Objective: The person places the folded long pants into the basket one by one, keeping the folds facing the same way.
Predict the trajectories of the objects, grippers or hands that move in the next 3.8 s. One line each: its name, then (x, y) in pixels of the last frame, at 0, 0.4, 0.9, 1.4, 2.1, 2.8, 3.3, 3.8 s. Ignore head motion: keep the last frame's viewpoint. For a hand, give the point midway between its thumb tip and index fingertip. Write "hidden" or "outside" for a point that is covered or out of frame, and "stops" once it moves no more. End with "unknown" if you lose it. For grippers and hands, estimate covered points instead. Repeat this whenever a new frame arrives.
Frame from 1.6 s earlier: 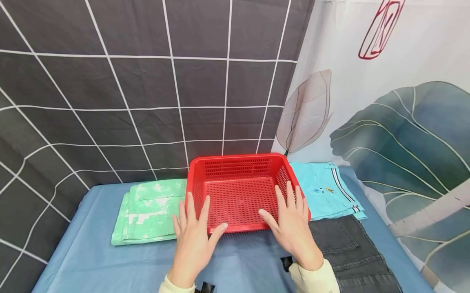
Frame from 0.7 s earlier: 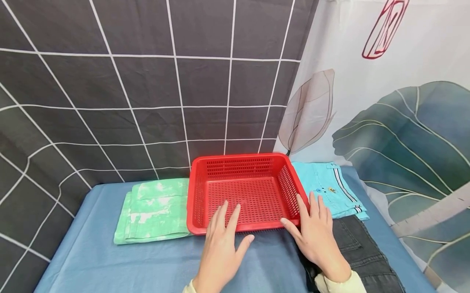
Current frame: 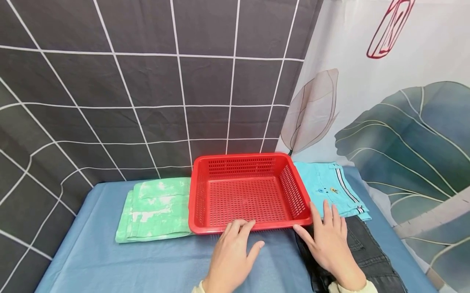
left hand: (263, 233) (272, 240) (281, 245) (292, 247) (307, 250) (317, 253) stops

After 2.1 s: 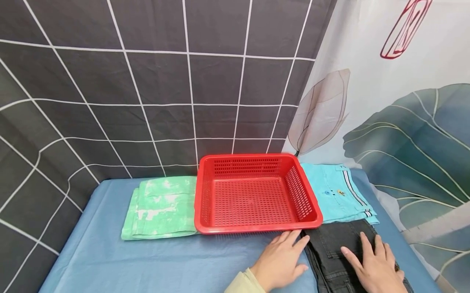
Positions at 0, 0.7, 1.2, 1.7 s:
left hand: (314, 253) (324, 256) stops
right hand: (358, 244) (373, 256) (380, 258) (380, 259)

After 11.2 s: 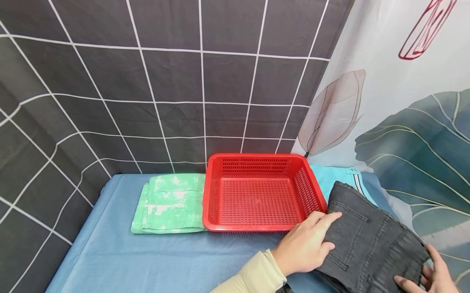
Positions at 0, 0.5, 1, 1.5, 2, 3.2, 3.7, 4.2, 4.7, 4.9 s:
folded dark gray jeans: (372, 243) (362, 238) (353, 233) (347, 229) (339, 224) (324, 216) (316, 214) (309, 212) (302, 208) (300, 206)
left hand: (344, 231) (334, 222) (326, 219) (321, 216) (312, 210) (298, 205) (291, 203) (284, 201) (277, 199) (275, 198)

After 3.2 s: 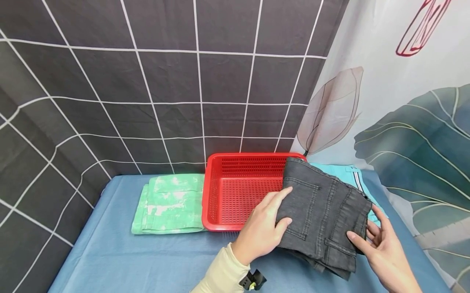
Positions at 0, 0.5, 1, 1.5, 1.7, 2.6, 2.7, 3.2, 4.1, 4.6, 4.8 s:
folded dark gray jeans: (322, 215) (315, 213) (308, 211) (301, 207) (298, 205) (291, 201) (290, 201) (286, 198) (279, 194) (273, 192) (271, 192)
left hand: (296, 203) (289, 202) (282, 200) (275, 198) (273, 197) (267, 195) (266, 194) (262, 192) (253, 189) (248, 189) (246, 189)
right hand: (366, 216) (357, 214) (352, 217) (342, 209) (340, 208) (334, 203) (333, 203) (330, 200) (320, 200) (313, 200) (312, 202)

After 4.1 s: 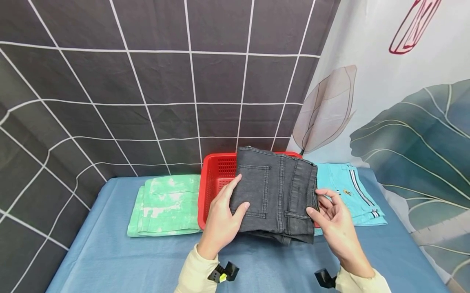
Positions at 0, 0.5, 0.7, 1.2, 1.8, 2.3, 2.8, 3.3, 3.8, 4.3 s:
folded dark gray jeans: (274, 194) (268, 192) (266, 192) (262, 191) (256, 188) (251, 187) (248, 186) stops
left hand: (249, 190) (243, 189) (242, 189) (237, 190) (229, 193) stops
right hand: (315, 199) (308, 199) (308, 201) (302, 200) (295, 196) (289, 190) (284, 187) (282, 187) stops

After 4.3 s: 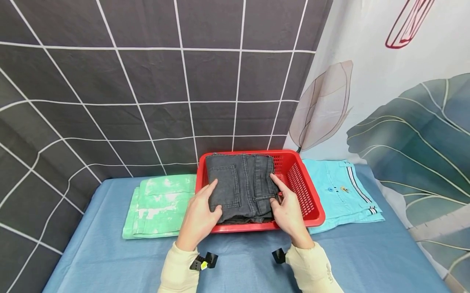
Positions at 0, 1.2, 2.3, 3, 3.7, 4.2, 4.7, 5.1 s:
left hand: (221, 193) (222, 195) (223, 199) (227, 200) (233, 211) (230, 205) (220, 202) (206, 196)
right hand: (275, 187) (272, 189) (267, 192) (266, 194) (261, 197) (258, 196) (251, 202) (239, 209)

